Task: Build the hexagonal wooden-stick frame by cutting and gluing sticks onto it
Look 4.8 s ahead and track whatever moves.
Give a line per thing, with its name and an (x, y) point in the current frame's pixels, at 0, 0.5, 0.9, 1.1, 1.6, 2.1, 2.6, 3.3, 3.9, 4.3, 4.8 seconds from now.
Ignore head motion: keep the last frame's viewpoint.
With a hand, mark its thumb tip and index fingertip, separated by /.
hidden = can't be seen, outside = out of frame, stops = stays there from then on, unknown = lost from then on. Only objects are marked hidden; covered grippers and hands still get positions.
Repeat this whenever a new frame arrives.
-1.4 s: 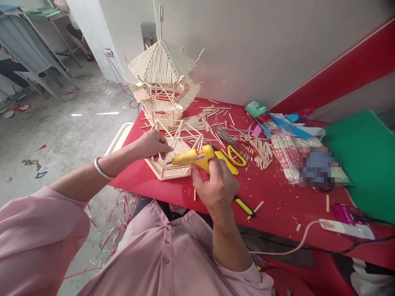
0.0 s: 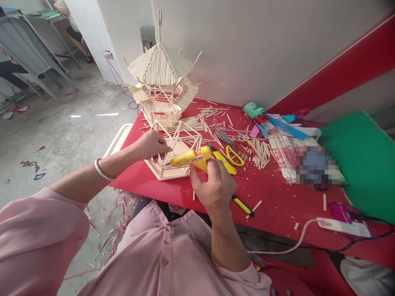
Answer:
yellow hot glue gun: (194, 158) (194, 158) (195, 158) (194, 158) (194, 158) (195, 158) (205, 164) (265, 196) (265, 185) (267, 189) (267, 189)
short wooden stick: (194, 193) (194, 193) (194, 193) (194, 193) (194, 193) (194, 193) (194, 193) (194, 193) (193, 188) (200, 192) (167, 180)
left hand: (171, 152)/(163, 156) (172, 152)/(164, 156) (172, 152)/(164, 156) (172, 152)/(164, 156) (172, 151)/(164, 156) (174, 150)/(164, 156) (153, 164)/(152, 170) (166, 188)/(168, 184) (183, 192)/(184, 195) (198, 195)/(195, 197) (172, 177)/(172, 179)
right hand: (196, 167)/(203, 157) (196, 167)/(203, 158) (195, 167)/(203, 158) (195, 166)/(202, 158) (195, 166)/(202, 157) (195, 166)/(203, 157) (200, 177)/(206, 171) (265, 207)/(260, 206) (267, 197)/(274, 190) (210, 198)/(207, 191) (177, 150)/(181, 158)

